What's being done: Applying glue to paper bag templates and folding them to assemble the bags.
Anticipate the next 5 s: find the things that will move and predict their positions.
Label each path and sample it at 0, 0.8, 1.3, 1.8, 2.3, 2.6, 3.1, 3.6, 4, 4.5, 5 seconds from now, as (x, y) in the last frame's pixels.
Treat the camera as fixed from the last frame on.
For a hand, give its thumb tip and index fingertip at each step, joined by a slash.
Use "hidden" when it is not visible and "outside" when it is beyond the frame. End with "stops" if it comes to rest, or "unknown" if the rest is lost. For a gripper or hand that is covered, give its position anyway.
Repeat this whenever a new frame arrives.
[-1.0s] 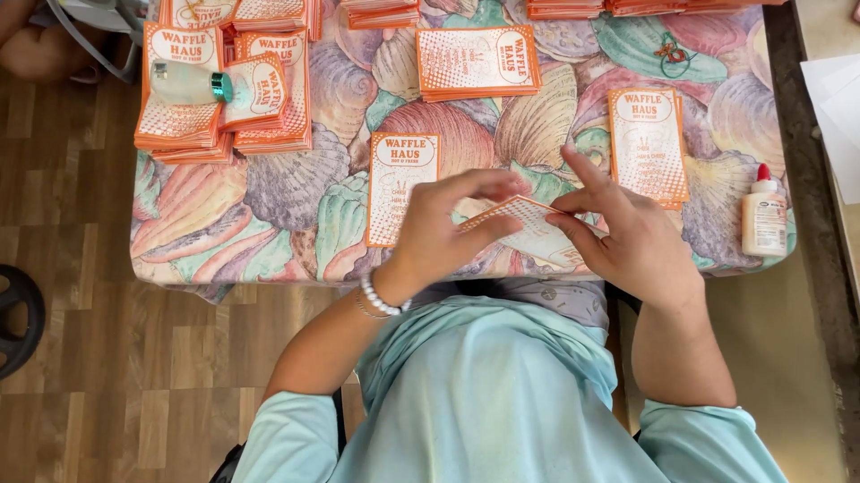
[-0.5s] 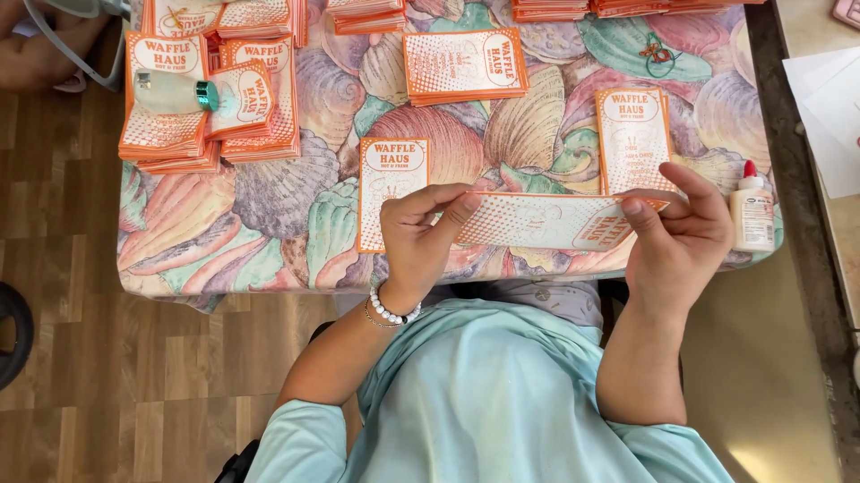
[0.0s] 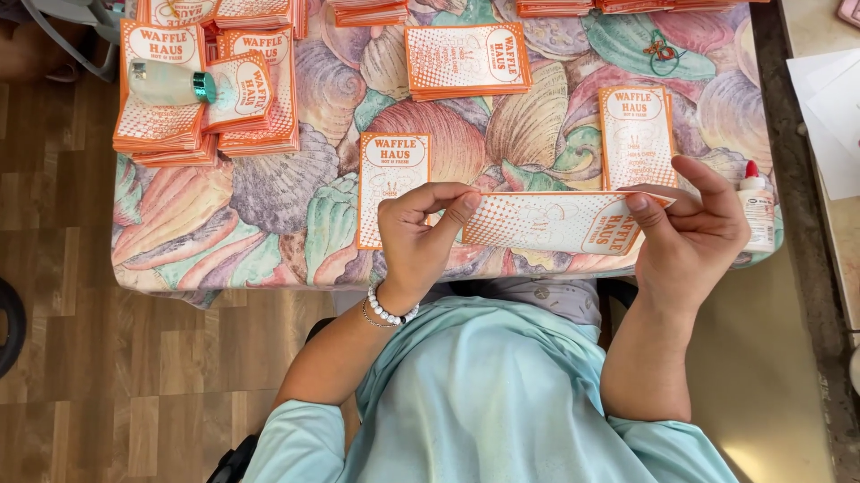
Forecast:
orange and white Waffle Haus paper bag: (558, 221) (553, 231) (515, 238) (495, 216) (500, 227) (517, 245) (617, 167) (636, 140) stops
Waffle Haus paper bag template: (391, 184) (391, 184) (391, 184) (391, 184) (391, 184) (391, 184) (391, 184) (396, 185) (440, 164) (520, 160) (482, 170)
white glue bottle with red cap: (758, 213) (758, 213) (758, 213) (758, 213) (758, 213) (758, 213) (758, 213) (758, 213) (752, 196) (783, 196) (548, 176)
left hand: (473, 196)/(471, 193) (478, 195)/(475, 193) (470, 199)/(470, 200) (417, 181)/(418, 185) (421, 194)/(422, 201) (436, 199)/(435, 194) (454, 228)/(444, 202) (401, 248)/(402, 237) (471, 219)/(471, 222) (506, 207)/(506, 206) (453, 238)/(440, 240)
right hand: (632, 195)/(681, 163) (640, 184)/(668, 157) (544, 203)/(551, 213) (592, 214)/(638, 145) (569, 183)/(626, 132) (614, 195)/(621, 140) (635, 162)/(644, 163) (683, 146)/(701, 138) (732, 182)/(766, 180) (779, 207)/(788, 192) (558, 184)/(569, 168)

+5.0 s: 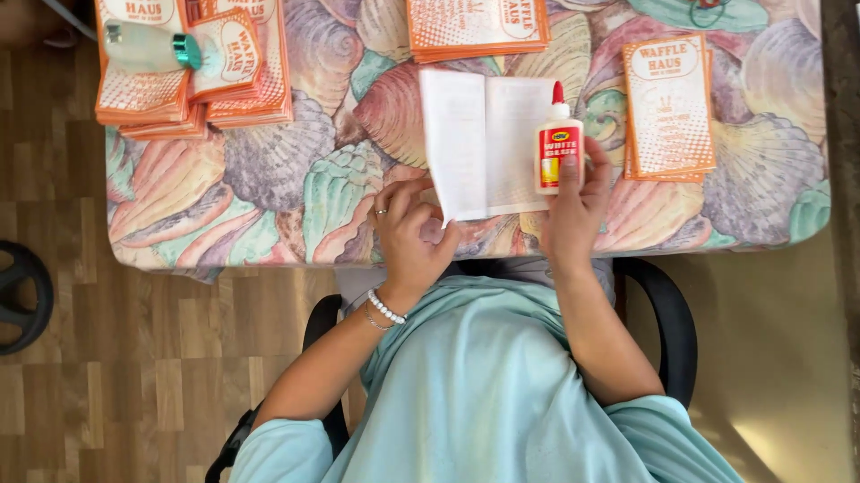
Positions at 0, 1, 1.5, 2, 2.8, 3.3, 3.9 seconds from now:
Waffle Haus paper bag template: (486, 145) (513, 148) stops
white glue bottle with red cap: (560, 150) (605, 173) (504, 199) (535, 218) (495, 209) (499, 213) (519, 211)
left hand: (455, 218)/(441, 220) (443, 250)/(456, 221) (432, 255)/(455, 232) stops
right hand: (572, 158)/(586, 140) (605, 179)/(627, 157) (511, 214)/(529, 186) (537, 228)/(551, 199) (503, 219)/(523, 190) (507, 224)/(524, 199) (527, 224)/(544, 204)

